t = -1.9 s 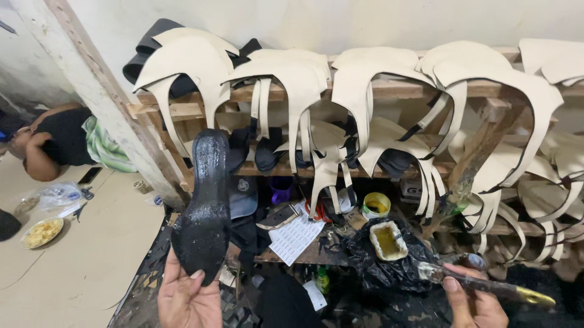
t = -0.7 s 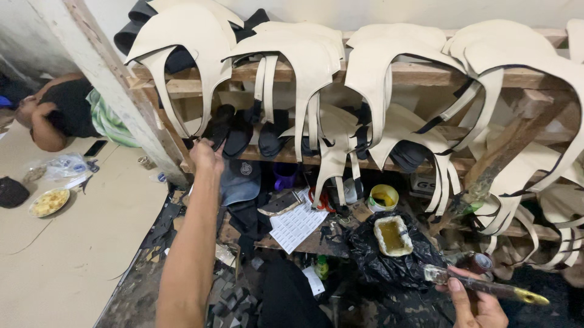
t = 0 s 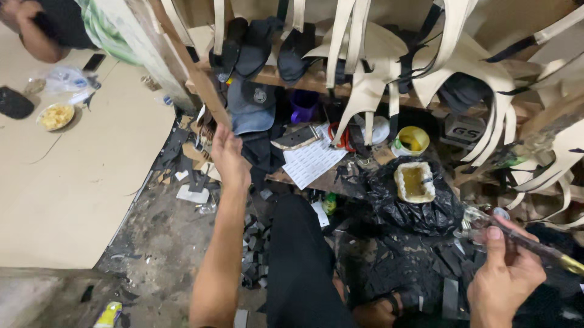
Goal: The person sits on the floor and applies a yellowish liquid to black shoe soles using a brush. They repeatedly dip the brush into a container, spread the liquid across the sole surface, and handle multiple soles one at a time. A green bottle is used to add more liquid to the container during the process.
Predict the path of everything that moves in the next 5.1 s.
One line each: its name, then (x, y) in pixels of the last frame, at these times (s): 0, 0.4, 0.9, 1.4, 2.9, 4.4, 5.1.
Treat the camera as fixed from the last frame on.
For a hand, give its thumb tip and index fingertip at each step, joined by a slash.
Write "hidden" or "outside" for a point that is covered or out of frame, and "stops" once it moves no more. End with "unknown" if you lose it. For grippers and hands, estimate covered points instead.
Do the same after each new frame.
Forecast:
glue brush with yellow-tipped handle: (522, 241) (493, 215) (466, 221) (460, 263) outside outside outside
left hand: (231, 132)/(219, 118) (234, 236)/(232, 231) (304, 200)/(309, 189) (385, 200)/(394, 191) (427, 300)/(436, 303) outside outside
right hand: (493, 230)/(499, 222) (479, 214)/(484, 206) (443, 213)/(448, 202) (441, 251)/(446, 240) outside outside outside

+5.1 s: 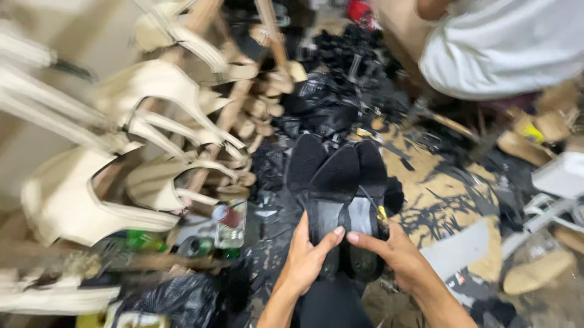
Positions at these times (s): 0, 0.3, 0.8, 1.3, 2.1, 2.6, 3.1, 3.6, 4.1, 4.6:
glue brush with yellow-tipped handle: (381, 215) (297, 252) outside outside outside outside outside outside outside outside
stack of black shoe soles: (336, 200) (236, 266) outside outside outside outside outside outside outside outside
left hand: (341, 230)/(329, 202) (253, 295)/(236, 263) outside outside outside outside outside outside outside outside
right hand: (352, 237)/(353, 221) (273, 290)/(271, 270) outside outside outside outside outside outside outside outside

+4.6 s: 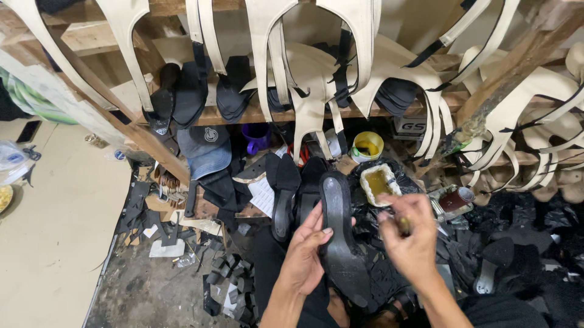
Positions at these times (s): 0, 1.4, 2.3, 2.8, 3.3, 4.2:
glue brush with yellow-tipped handle: (401, 221) (402, 187) (413, 191) (427, 238) (429, 218) (430, 240)
black shoe sole: (341, 241) (333, 263) (342, 256) (366, 250) (365, 253) (362, 251)
left hand: (331, 232)/(333, 199) (313, 235)/(341, 236) (323, 227)/(342, 222) (347, 227)/(363, 201) (348, 233)/(358, 204) (345, 228)/(356, 202)
right hand: (389, 215)/(386, 200) (390, 194)/(391, 186) (405, 200)/(414, 197) (399, 239)/(401, 224) (403, 226)/(400, 214) (401, 249)/(395, 239)

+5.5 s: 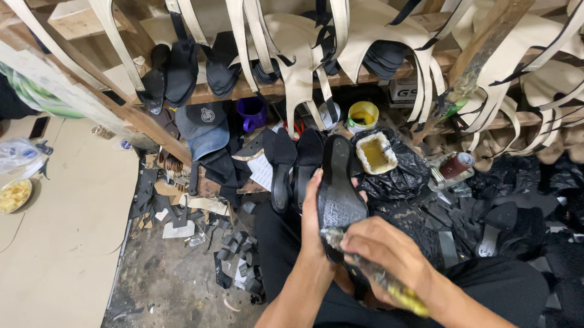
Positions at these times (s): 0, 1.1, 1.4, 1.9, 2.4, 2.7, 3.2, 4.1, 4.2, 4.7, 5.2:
glue brush with yellow-tipped handle: (374, 271) (342, 288) (482, 148) (445, 167) (427, 152) (394, 152) (394, 148) (418, 152) (417, 154) (403, 185) (389, 226)
black shoe sole: (339, 200) (322, 191) (339, 202) (344, 198) (303, 204) (313, 240) (321, 248) (352, 232) (351, 233) (349, 228) (342, 233)
left hand: (316, 169)/(341, 177) (304, 158)/(331, 162) (322, 177)/(355, 169) (302, 172)/(339, 152) (287, 181)/(309, 153) (295, 209)/(322, 185) (298, 215)/(324, 205) (338, 221)/(347, 189) (340, 221)/(349, 188) (332, 210)/(348, 179) (330, 209)/(341, 181)
right hand: (352, 256)/(349, 243) (350, 299)/(343, 285) (463, 147)/(456, 147) (443, 164)/(431, 155) (404, 155)/(404, 144) (384, 157)/(393, 154) (390, 156)/(394, 152) (391, 162)/(391, 152) (390, 164)/(388, 154) (376, 193)/(371, 180) (371, 219)/(364, 205)

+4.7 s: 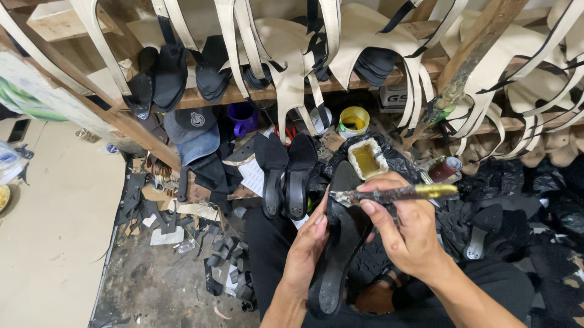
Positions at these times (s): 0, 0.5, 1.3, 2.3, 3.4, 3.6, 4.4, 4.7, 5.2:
glue brush with yellow-tipped handle: (394, 194) (381, 236) (398, 165) (381, 207) (427, 137) (416, 161) (419, 155) (416, 161) (407, 200)
black shoe sole: (340, 237) (333, 241) (339, 240) (314, 225) (324, 220) (335, 223) (344, 231) (345, 230) (338, 225)
left hand: (324, 220)/(340, 187) (322, 218)/(332, 189) (326, 227)/(337, 193) (298, 203)/(319, 193) (309, 215)/(327, 190) (322, 218)/(342, 189) (328, 224)/(350, 190) (330, 222)/(353, 189) (322, 217)/(343, 185)
right hand: (367, 202)/(362, 188) (362, 229)/(355, 214) (370, 183)/(368, 174) (365, 214)/(359, 206) (404, 149)/(402, 145) (389, 175)/(386, 164) (388, 170)/(381, 163) (387, 174)/(381, 163) (371, 203)/(371, 187)

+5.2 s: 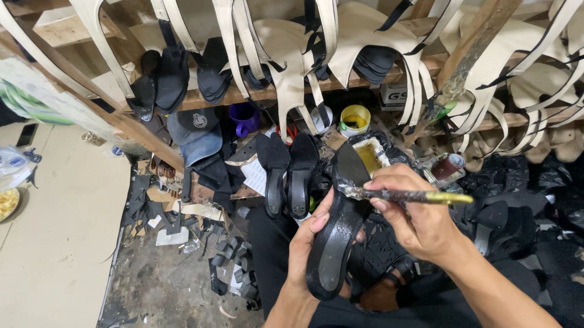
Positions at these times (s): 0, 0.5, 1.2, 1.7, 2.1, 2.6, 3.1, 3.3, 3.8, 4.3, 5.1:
glue brush with yellow-tipped handle: (407, 196) (385, 223) (376, 250) (409, 164) (389, 142) (387, 143) (414, 215) (390, 246) (401, 229) (400, 223) (400, 239)
black shoe sole: (339, 222) (336, 215) (335, 203) (310, 209) (303, 203) (313, 203) (347, 196) (347, 191) (348, 194) (348, 192) (353, 192)
left hand: (323, 214)/(344, 183) (319, 207)/(337, 175) (315, 202)/(328, 172) (294, 203)/(307, 181) (284, 201)/(299, 180) (294, 202)/(309, 180) (328, 195)/(345, 170) (328, 192)/(344, 163) (329, 196)/(349, 164) (326, 192)/(348, 162) (332, 193)/(354, 165)
right hand: (371, 200)/(371, 184) (358, 220)/(358, 204) (349, 239)/(346, 225) (397, 157)/(393, 159) (378, 149)/(380, 147) (380, 154)/(389, 151) (380, 217)/(380, 202) (368, 230)/(369, 216) (377, 217)/(375, 202) (371, 227)/(365, 214) (366, 237)/(364, 221)

